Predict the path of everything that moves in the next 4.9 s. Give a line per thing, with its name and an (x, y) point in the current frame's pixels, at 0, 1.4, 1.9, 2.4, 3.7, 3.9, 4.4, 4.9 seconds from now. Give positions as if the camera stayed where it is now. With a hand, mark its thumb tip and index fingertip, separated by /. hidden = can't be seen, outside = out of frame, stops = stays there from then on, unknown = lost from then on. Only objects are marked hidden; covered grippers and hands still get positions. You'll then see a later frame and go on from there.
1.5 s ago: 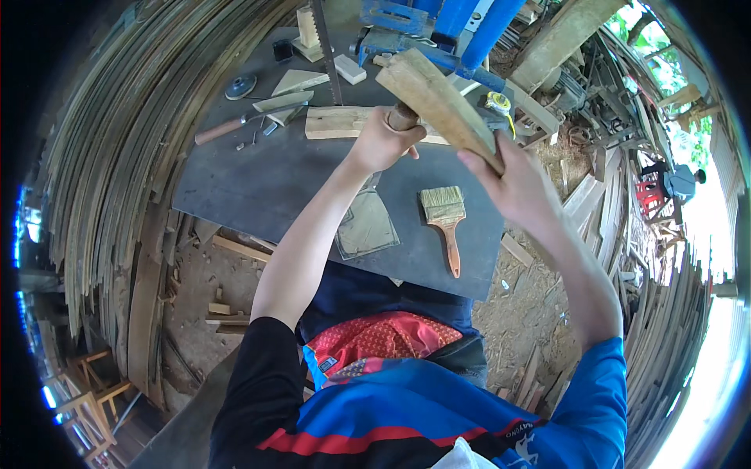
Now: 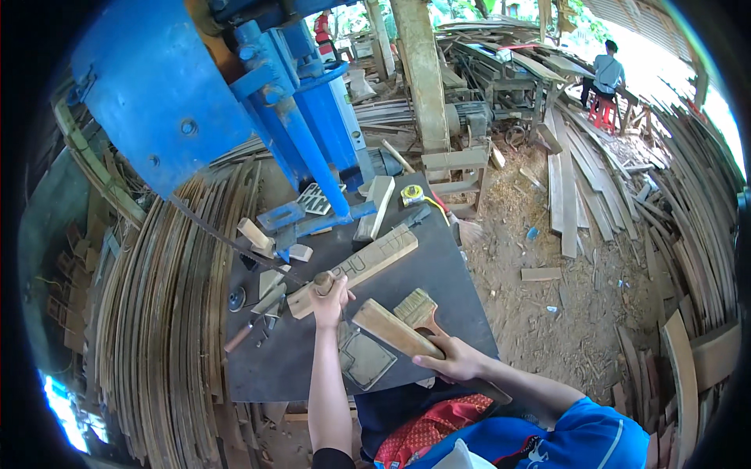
wooden-handled chisel: (326, 290) (357, 269) (374, 250) (387, 249) (254, 382) (256, 370) (291, 393) (302, 381)
long tapered wooden stick: (413, 341) (407, 362) (402, 361) (393, 362) (432, 276) (407, 264) (386, 279) (392, 276)
angular wood block with drawn outline: (365, 356) (365, 356) (365, 356) (365, 356) (365, 356) (365, 356) (365, 356) (350, 354)
left hand: (342, 276)/(339, 283) (376, 254)/(372, 264) (391, 248)/(383, 260) (394, 249)/(385, 249) (211, 382)/(229, 378) (228, 399)/(243, 376) (275, 406)/(292, 403) (289, 398)/(299, 389)
right hand: (416, 360)/(424, 357) (413, 378)/(432, 363) (415, 378)/(437, 360) (410, 379)/(431, 359) (453, 290)/(463, 269) (425, 273)/(431, 250) (391, 287)/(386, 265) (361, 386)/(345, 350)

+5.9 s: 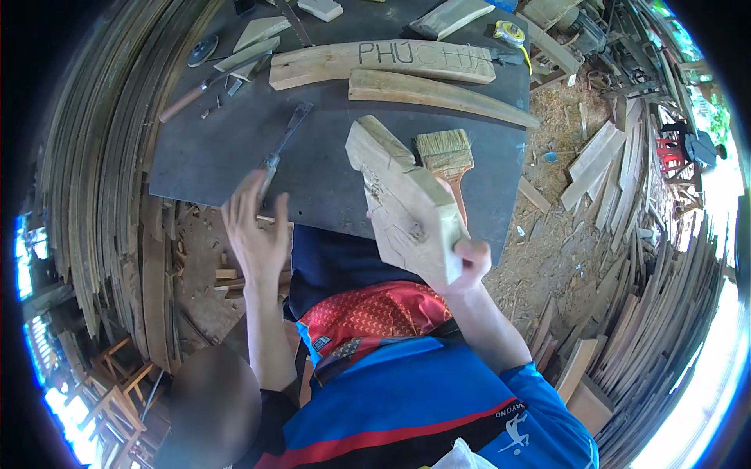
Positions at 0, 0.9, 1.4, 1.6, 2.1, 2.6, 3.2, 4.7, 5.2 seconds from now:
long tapered wooden stick: (441, 96) (441, 96) (441, 96) (441, 96) (441, 96) (429, 90) (413, 151) (425, 150) (425, 150)
angular wood block with drawn outline: (405, 205) (415, 188) (356, 183) (349, 185) (358, 187) (339, 198) (254, 158) (317, 111) (255, 204)
wooden plank lettered PHU: (384, 57) (384, 57) (384, 57) (384, 57) (384, 57) (384, 57) (384, 57) (394, 91) (384, 93)
dark-handled knife: (501, 56) (501, 56) (501, 56) (493, 59) (432, 41) (448, 101) (424, 160) (465, 90) (435, 59)
left hand: (279, 192)/(265, 174) (420, 257)/(376, 183) (348, 210)/(338, 188) (342, 216)/(332, 192) (351, 222)/(340, 193) (307, 209)/(298, 192) (207, 169)/(216, 160) (267, 102)/(288, 97) (201, 204)/(224, 188)
right hand: (464, 250)/(421, 177) (433, 229)/(438, 168) (439, 158)/(445, 127) (493, 60)/(488, 48) (503, 55)/(497, 43) (451, 112)/(456, 85) (439, 164)/(428, 132) (483, 114)/(489, 81) (481, 41)/(480, 36)

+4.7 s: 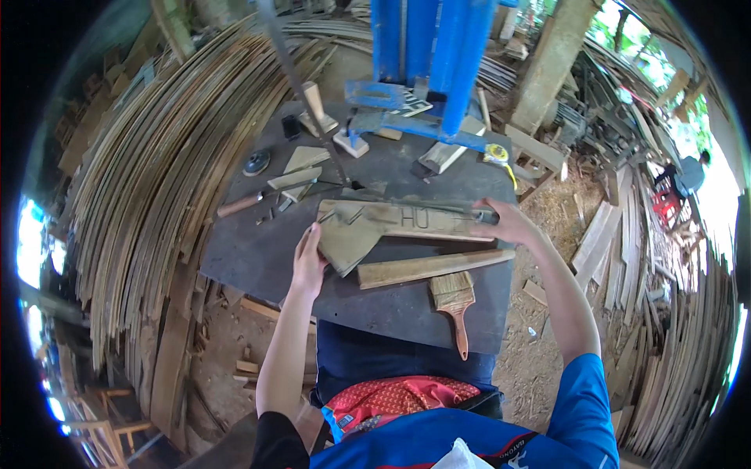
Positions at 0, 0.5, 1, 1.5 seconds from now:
angular wood block with drawn outline: (350, 234) (298, 303) (380, 338) (387, 319)
dark-handled knife: (464, 212) (440, 187) stops
yellow tape measure: (496, 154) (496, 154) (483, 155) (506, 188)
left hand: (314, 224)/(328, 221) (255, 293)/(273, 286) (346, 306)/(350, 307) (355, 294)/(357, 304)
right hand: (477, 231)/(481, 202) (473, 167)/(472, 162) (479, 171)/(491, 146) (492, 186)/(502, 175)

